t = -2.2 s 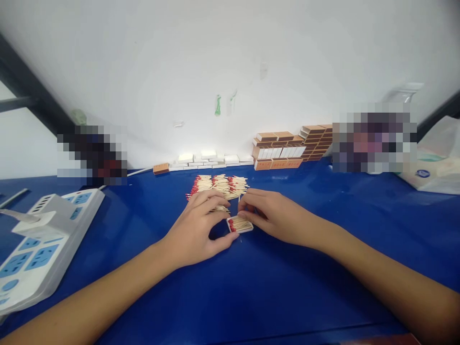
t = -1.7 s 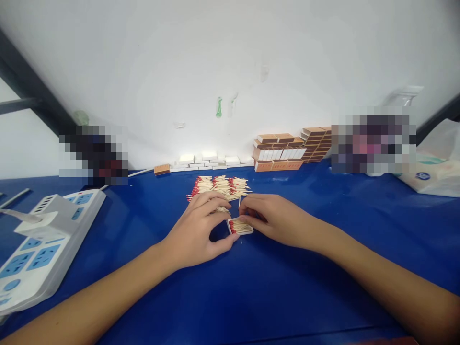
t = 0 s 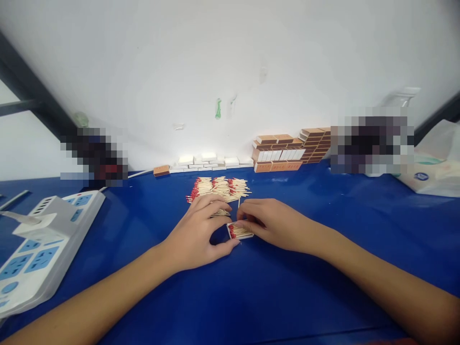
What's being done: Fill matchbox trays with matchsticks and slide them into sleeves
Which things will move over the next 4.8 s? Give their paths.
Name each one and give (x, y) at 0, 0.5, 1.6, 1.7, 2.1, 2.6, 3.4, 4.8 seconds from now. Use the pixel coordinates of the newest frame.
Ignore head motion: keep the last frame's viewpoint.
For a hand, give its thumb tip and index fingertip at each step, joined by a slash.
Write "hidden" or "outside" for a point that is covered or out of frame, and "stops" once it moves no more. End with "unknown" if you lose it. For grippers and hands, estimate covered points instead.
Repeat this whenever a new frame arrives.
matchbox tray filled with matches: (241, 231) (241, 229) (238, 225) (238, 225) (236, 216) (237, 216) (239, 226) (241, 225)
left hand: (238, 239)/(237, 226) (238, 239)/(236, 226) (235, 235)/(234, 220) (235, 235)/(233, 220) (232, 227)/(232, 214) (234, 227)/(231, 215) (236, 236)/(236, 222) (237, 235)/(237, 224)
right hand: (240, 223)/(245, 227) (243, 205)/(249, 210) (271, 154)/(274, 161) (288, 143)/(291, 149) (306, 133)/(322, 129) (305, 130)/(314, 125) (240, 199)/(244, 198) (244, 194)/(249, 196)

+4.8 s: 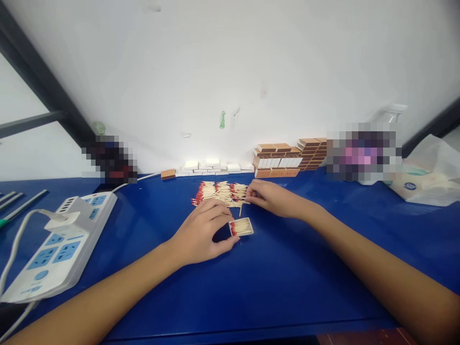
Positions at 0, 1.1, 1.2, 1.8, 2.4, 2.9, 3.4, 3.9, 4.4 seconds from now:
matchbox tray filled with matches: (241, 227) (236, 217) (235, 218) (236, 218) (235, 217) (235, 217) (233, 213) (236, 217) (237, 221)
left hand: (238, 236)/(239, 226) (234, 225)/(230, 214) (234, 225)/(230, 214) (235, 226)/(230, 216) (234, 225)/(230, 215) (235, 225)/(231, 215) (233, 222)/(228, 213) (235, 225)/(233, 214) (237, 227)/(234, 217)
right hand: (245, 198)/(250, 201) (244, 212)/(245, 214) (243, 214)/(245, 217) (246, 204)/(250, 203) (246, 198)/(250, 201) (246, 200)/(251, 202) (242, 203)/(246, 206) (240, 213)/(241, 215) (239, 219)/(242, 221)

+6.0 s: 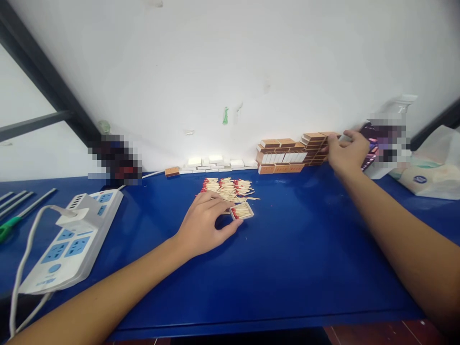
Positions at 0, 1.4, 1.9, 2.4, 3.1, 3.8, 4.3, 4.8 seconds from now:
matchbox tray filled with matches: (242, 211) (234, 193) (233, 193) (230, 199) hidden hidden hidden hidden
orange matchbox sleeve: (341, 139) (252, 183) (250, 183) (240, 190) (237, 202) (168, 165) (170, 167) hidden
left hand: (241, 220)/(238, 207) (232, 204)/(226, 191) (233, 204)/(228, 191) (237, 208)/(229, 193) (241, 221)/(234, 194) (165, 168)/(162, 164) (173, 171)/(169, 164) (181, 170)/(178, 165)
right hand: (328, 139)/(341, 132) (255, 186)/(259, 181) (256, 183)/(250, 177) (251, 195)/(238, 181) (244, 218)/(236, 189) (254, 196)/(248, 188) (253, 198)/(250, 197) (254, 199)/(251, 202)

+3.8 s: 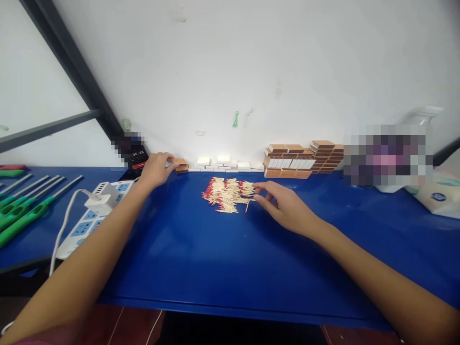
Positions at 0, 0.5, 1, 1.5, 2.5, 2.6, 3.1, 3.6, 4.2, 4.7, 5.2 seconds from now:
white matchbox tray: (224, 158) (224, 158) (224, 158) (224, 158) (253, 219) (253, 227) (244, 220) (247, 224) (245, 222) stops
left hand: (177, 164)/(174, 160) (184, 168)/(181, 161) (190, 167)/(189, 163) (203, 164)/(202, 160) (250, 227)/(252, 220) (251, 237)/(255, 224) (241, 230)/(244, 209) (244, 234)/(247, 209) (242, 230)/(245, 204) stops
right hand: (256, 197)/(252, 189) (255, 199)/(253, 198) (256, 200)/(254, 203) (256, 202)/(254, 204) (257, 200)/(258, 200) (257, 200)/(258, 202) (254, 204)/(257, 208) (258, 202)/(259, 203) (251, 204)/(252, 207) (248, 201)/(251, 203) (251, 203)/(253, 202)

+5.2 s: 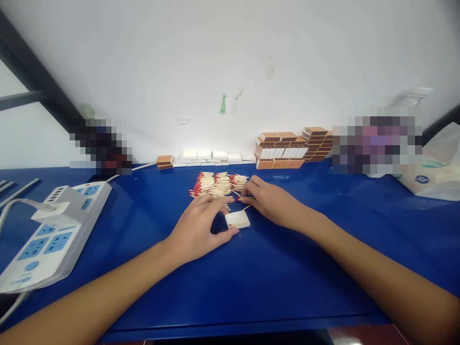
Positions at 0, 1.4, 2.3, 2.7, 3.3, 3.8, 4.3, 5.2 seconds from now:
right hand: (243, 199)/(245, 198) (245, 199)/(248, 203) (245, 205)/(245, 212) (241, 215)/(243, 222) (238, 215)/(237, 215) (230, 211)/(238, 216) (246, 217)/(245, 219) (241, 224)/(236, 226)

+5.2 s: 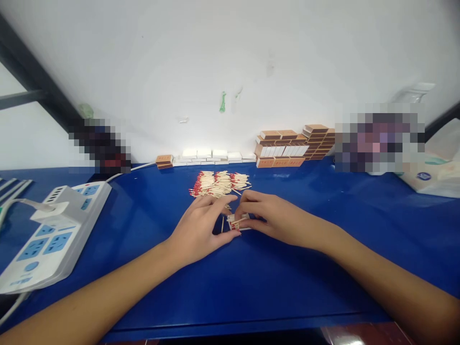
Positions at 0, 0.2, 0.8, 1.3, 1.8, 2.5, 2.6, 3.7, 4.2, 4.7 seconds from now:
white matchbox tray: (239, 222) (240, 222) (240, 221) (239, 221) (239, 222) (238, 224) (237, 224) (234, 213) (232, 208) (233, 208)
left hand: (239, 232)/(241, 198) (238, 232)/(240, 198) (238, 232)/(238, 198) (237, 231)/(238, 198) (237, 231)/(239, 198) (240, 233)/(241, 200) (239, 232)/(240, 197) (235, 220)/(229, 189) (233, 216)/(224, 185) (234, 217)/(227, 186)
right hand: (242, 221)/(237, 224) (242, 223)/(242, 223) (241, 222)/(245, 224) (246, 219)/(246, 220) (237, 220)/(241, 220) (233, 221)/(237, 223) (233, 219)/(237, 220) (236, 209)/(238, 214) (241, 208)/(248, 210) (242, 207)/(246, 209)

